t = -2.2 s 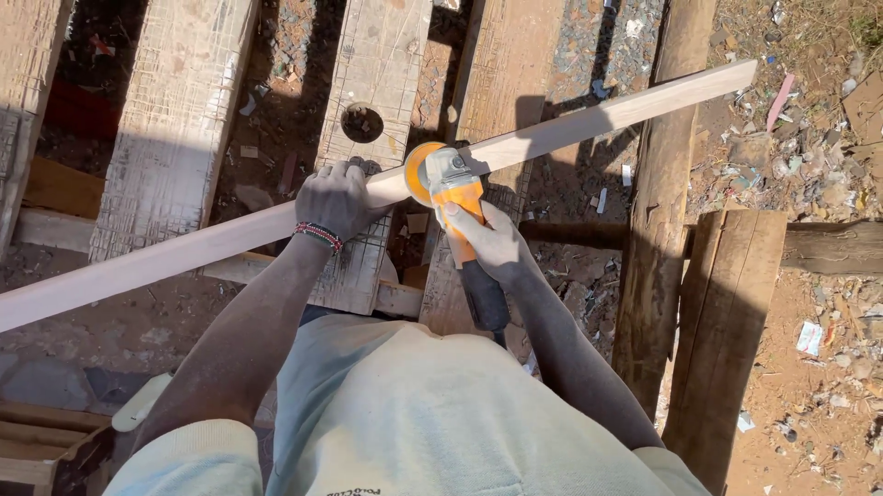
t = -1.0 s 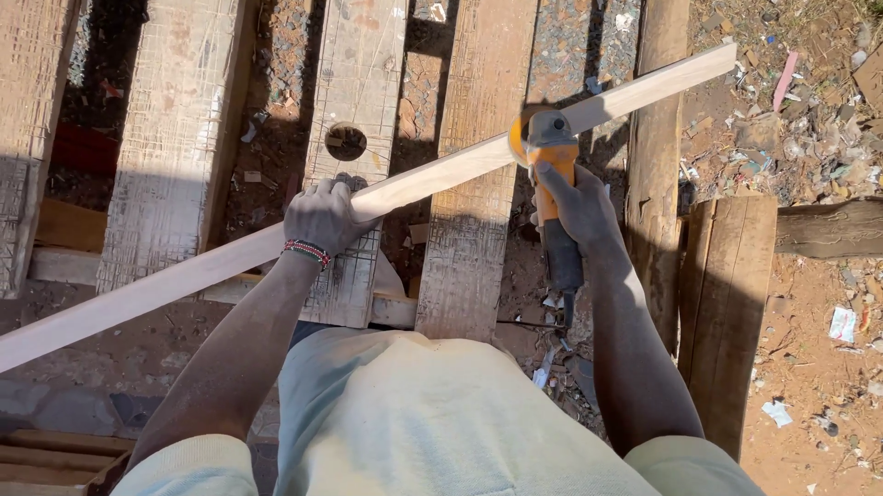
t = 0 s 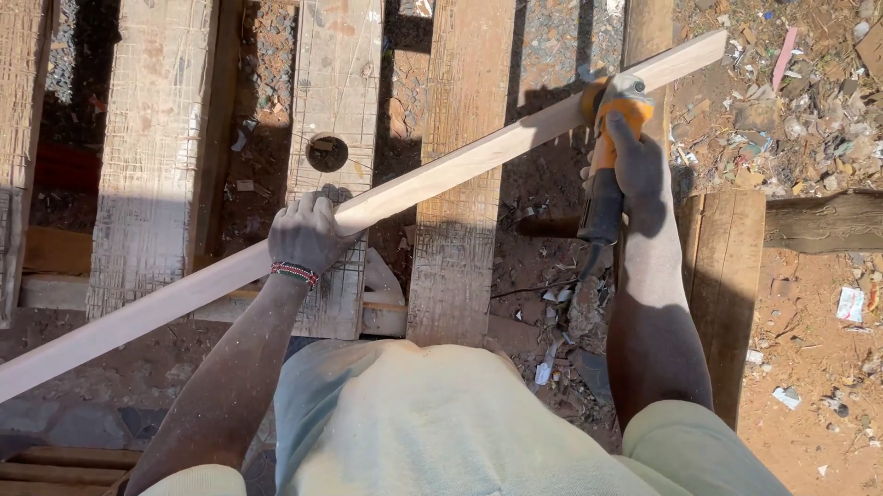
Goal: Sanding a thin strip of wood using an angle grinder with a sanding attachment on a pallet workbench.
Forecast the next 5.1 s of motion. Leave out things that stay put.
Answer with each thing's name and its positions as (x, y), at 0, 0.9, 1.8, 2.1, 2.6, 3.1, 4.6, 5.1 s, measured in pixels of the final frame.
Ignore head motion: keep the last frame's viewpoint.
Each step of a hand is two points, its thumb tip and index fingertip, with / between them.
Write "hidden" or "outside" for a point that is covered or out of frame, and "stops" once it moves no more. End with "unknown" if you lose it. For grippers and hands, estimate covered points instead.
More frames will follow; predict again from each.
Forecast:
thin wooden strip: (259, 259) (239, 264) (402, 205) (390, 216) (381, 224) (380, 224) (276, 265) (299, 249)
orange angle grinder: (614, 149) (616, 218) (564, 216) (562, 192) (587, 146) (560, 152) (350, 387) (384, 314)
left hand: (361, 232)/(324, 217) (178, 312)/(154, 282) (311, 289)/(271, 254) (269, 309)/(238, 297) (206, 349)/(135, 329) (190, 362)/(115, 367) (141, 358)/(131, 330) (157, 350)/(141, 338)
right hand: (599, 110)/(594, 138) (620, 196)/(604, 206) (560, 184)/(544, 203) (550, 164)/(545, 191) (577, 107)/(610, 148) (532, 119)/(546, 135) (312, 386)/(351, 344) (357, 326)/(381, 289)

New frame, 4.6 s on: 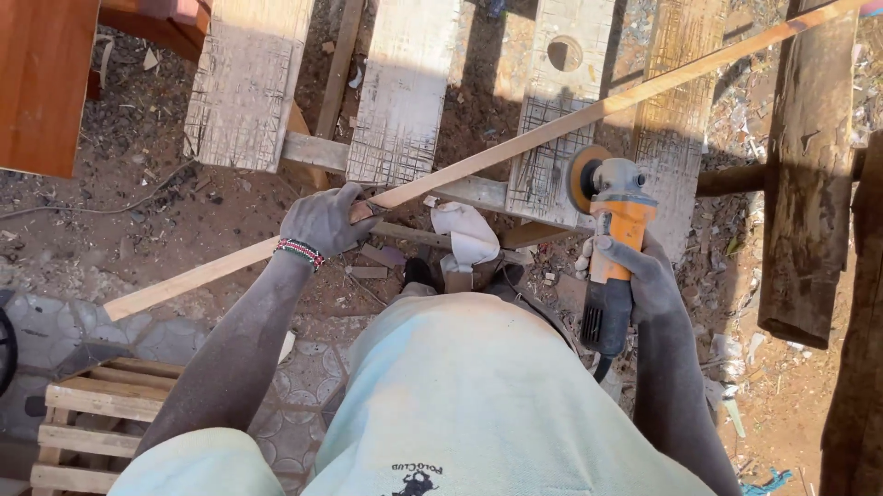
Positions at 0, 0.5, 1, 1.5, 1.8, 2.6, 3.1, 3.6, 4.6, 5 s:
thin wooden strip: (517, 145) (528, 137) (531, 136) (535, 133) (527, 138) (532, 135) (533, 135) (537, 131) (514, 122) (514, 121)
orange angle grinder: (615, 245) (632, 191) (639, 155) (529, 194) (581, 170) (511, 196) (601, 158) (498, 207) (572, 154) (461, 202)
left hand: (370, 223)/(357, 198) (382, 219)/(354, 212) (381, 218)/(359, 215) (383, 213)/(367, 211) (382, 215)/(367, 212) (383, 218)/(367, 214) (378, 218)/(370, 215) (387, 225)/(374, 224) (393, 199)/(345, 182) (393, 195)/(345, 182)
right hand: (593, 235)/(598, 216) (613, 196)/(618, 173) (654, 115)/(630, 136) (519, 172)/(516, 191) (574, 143)/(566, 167) (498, 180)/(503, 200) (598, 125)/(582, 151) (477, 194)/(483, 211) (563, 124)/(557, 147) (436, 191)/(446, 209)

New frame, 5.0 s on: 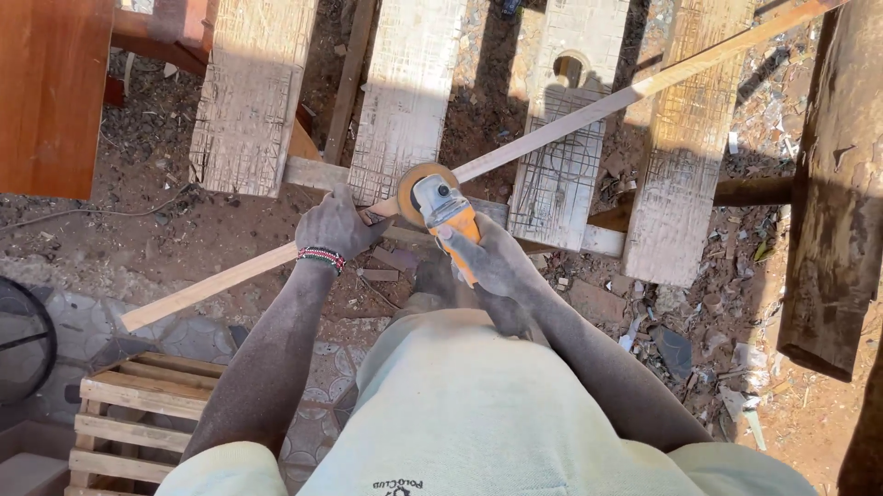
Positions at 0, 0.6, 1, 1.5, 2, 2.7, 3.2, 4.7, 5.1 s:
thin wooden strip: (517, 147) (514, 151) (506, 153) (521, 147) (527, 144) (526, 142) (524, 145) (544, 136) (527, 145)
orange angle grinder: (458, 237) (454, 231) (560, 187) (477, 235) (701, 131) (624, 161) (618, 158) (738, 115) (628, 164)
right hand: (431, 228)/(444, 241) (421, 214)/(437, 229) (545, 155)/(547, 181) (452, 224)/(461, 235) (719, 91)/(684, 125) (618, 138)/(608, 152) (616, 135)/(606, 151) (742, 82)/(708, 117) (621, 155)/(629, 173)

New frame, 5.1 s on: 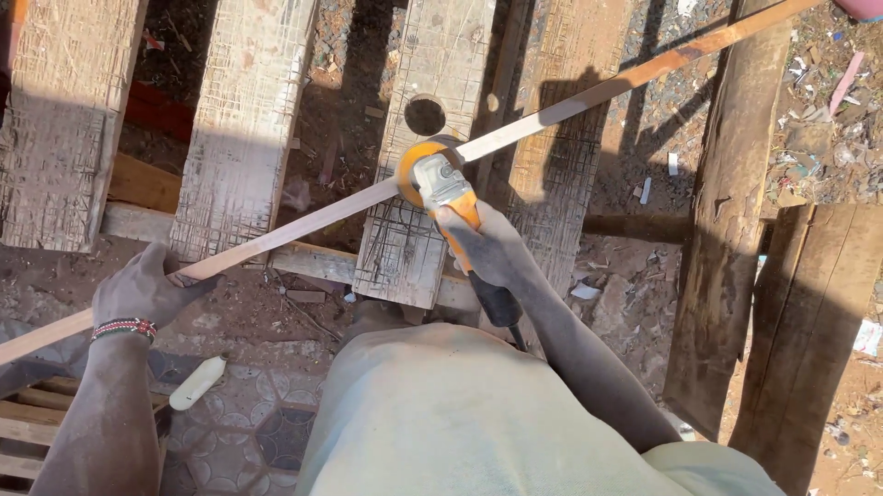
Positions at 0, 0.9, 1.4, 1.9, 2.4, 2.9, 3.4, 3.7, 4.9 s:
thin wooden strip: (396, 185) (401, 184) (402, 182) (409, 177) (409, 174) (416, 170) (392, 181) (384, 184) (377, 189)
orange angle grinder: (459, 223) (418, 234) (546, 180) (485, 199) (519, 235) (620, 243) (636, 171) (627, 149) (599, 166)
left hand: (220, 278)/(176, 275) (221, 278)/(181, 272) (218, 279)/(176, 273) (222, 277)/(179, 270) (344, 241)/(297, 192) (452, 177)/(444, 146) (341, 221)/(334, 189) (340, 223)/(324, 203) (345, 221)/(318, 210)
right hand: (448, 215)/(464, 231) (392, 224)/(409, 243) (543, 150)/(531, 188) (469, 179)/(472, 209) (512, 221)/(517, 225) (630, 218)/(602, 232) (661, 129)/(615, 160) (646, 104)/(603, 142) (600, 119)/(574, 158)

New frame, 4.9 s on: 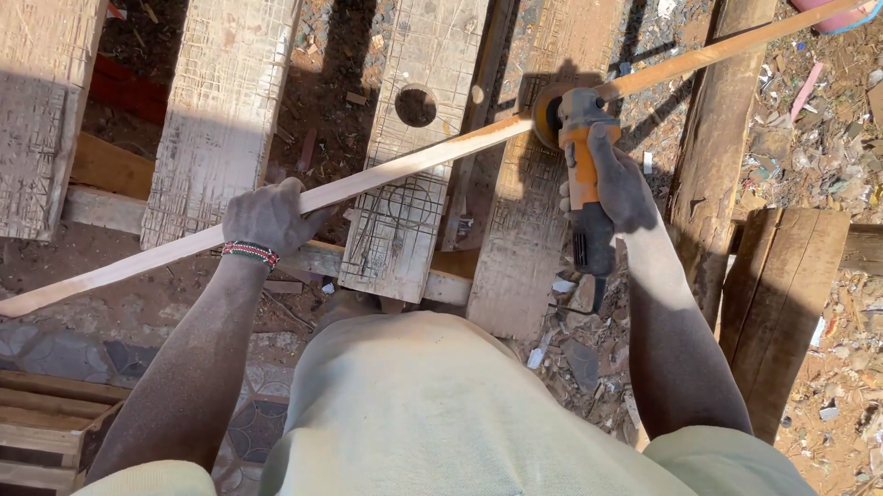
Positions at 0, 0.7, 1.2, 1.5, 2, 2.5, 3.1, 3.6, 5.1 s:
thin wooden strip: (362, 182) (351, 186) (341, 190) (340, 190) (334, 191) (340, 191) (337, 192) (338, 192) (344, 194)
orange angle grinder: (585, 168) (550, 174) (419, 219) (525, 186) (410, 248) (506, 244) (477, 217) (463, 217) (507, 201)
right hand: (589, 122)/(561, 158) (552, 138)/(538, 166) (403, 200)/(413, 216) (513, 151)/(512, 169) (389, 234)/(395, 247) (492, 234)/(498, 232) (457, 209)/(472, 217) (440, 206)/(460, 217) (494, 192)/(502, 189)

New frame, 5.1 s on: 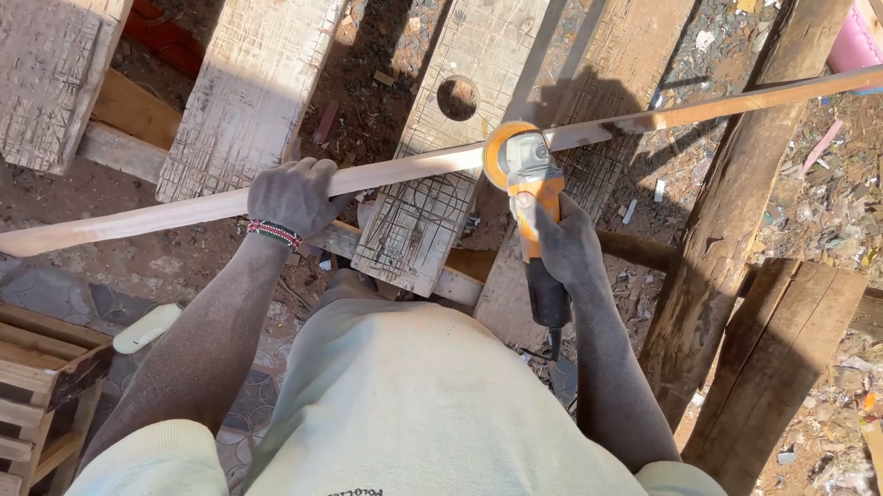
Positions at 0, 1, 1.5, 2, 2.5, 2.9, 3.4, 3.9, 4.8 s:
thin wooden strip: (370, 175) (384, 167) (380, 166) (408, 160) (334, 188) (281, 194) (269, 199) (271, 200) (282, 199)
orange angle grinder: (537, 209) (558, 210) (641, 205) (626, 276) (636, 275) (587, 239) (468, 221) (511, 217) (476, 222)
left hand: (347, 198)/(328, 181) (352, 194)/(327, 179) (348, 193)/(323, 177) (517, 166)/(504, 127) (416, 188)/(403, 166) (336, 203)/(332, 171) (347, 198)/(334, 186) (351, 200)/(330, 186) (354, 203)/(334, 187)
right hand: (527, 199)/(532, 196) (548, 193)/(549, 208) (656, 175)/(617, 187) (643, 255)/(612, 257) (655, 254)/(617, 257) (610, 228)/(576, 219) (459, 210)/(463, 223) (509, 205)/(513, 209) (478, 207)/(475, 226)

